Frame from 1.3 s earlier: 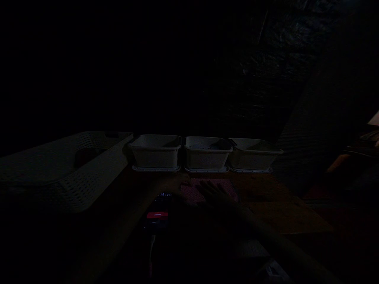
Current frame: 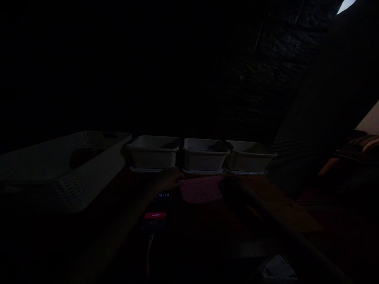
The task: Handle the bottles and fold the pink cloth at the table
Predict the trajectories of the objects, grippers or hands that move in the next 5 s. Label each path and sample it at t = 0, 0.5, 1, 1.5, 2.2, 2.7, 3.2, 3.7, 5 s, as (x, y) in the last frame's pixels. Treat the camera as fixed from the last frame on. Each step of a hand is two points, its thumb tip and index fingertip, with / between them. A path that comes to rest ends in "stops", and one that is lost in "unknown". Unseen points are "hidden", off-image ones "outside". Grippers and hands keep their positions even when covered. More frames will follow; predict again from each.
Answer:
pink cloth: hidden (203, 191) (203, 186) (201, 183) (202, 180) (193, 185) (193, 182) (194, 172) (198, 170)

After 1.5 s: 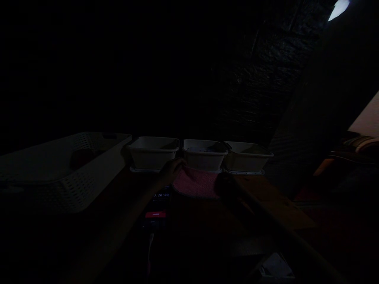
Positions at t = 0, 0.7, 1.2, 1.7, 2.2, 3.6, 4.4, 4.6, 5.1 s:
pink cloth: (200, 183) (201, 180) (192, 185) (193, 182) (193, 172) (197, 170) (202, 198) (200, 197) (193, 193)
left hand: (182, 166)/(187, 166) (182, 162)/(181, 160) (188, 168)/(189, 164) (189, 165)/(191, 163) (187, 164)/(189, 159) (187, 168)/(188, 166) (191, 208)/(194, 205) (191, 207)/(195, 202) (186, 199)/(191, 196)

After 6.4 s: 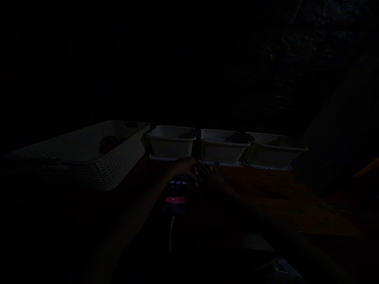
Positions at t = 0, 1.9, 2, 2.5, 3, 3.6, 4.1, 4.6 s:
pink cloth: (206, 177) (210, 179) (208, 179) (209, 179) (209, 180) (209, 182) (210, 183) (213, 186)
right hand: (199, 182)/(195, 170) (215, 185)/(214, 172) (215, 185)/(213, 172) (210, 194)/(205, 180) (210, 195)/(203, 183) (211, 195)/(202, 188) (227, 174)/(224, 173) (224, 172)/(222, 170)

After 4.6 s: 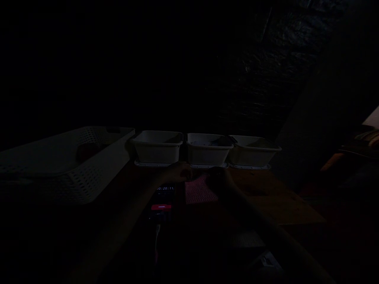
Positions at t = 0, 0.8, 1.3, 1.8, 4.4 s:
left hand: (189, 179)/(192, 179) (185, 181)/(195, 185) (183, 182)/(193, 188) (184, 182)/(191, 188) (192, 178)/(191, 179)
right hand: (211, 175)/(210, 173) (213, 170)/(214, 165) (209, 173)/(208, 173) (208, 170)/(207, 174) unknown

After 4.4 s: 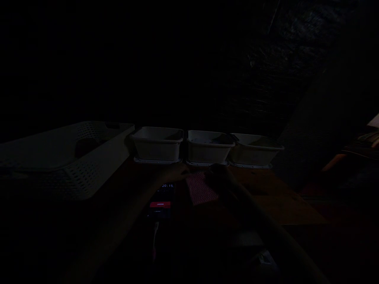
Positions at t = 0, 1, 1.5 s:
pink cloth: (202, 188) (200, 178) (199, 177)
left hand: (191, 176)/(191, 177) (191, 163)/(191, 162) (192, 161)/(191, 160)

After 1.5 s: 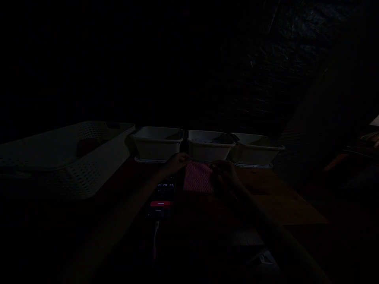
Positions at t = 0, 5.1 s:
left hand: (192, 161)/(192, 160) (128, 152)/(135, 151)

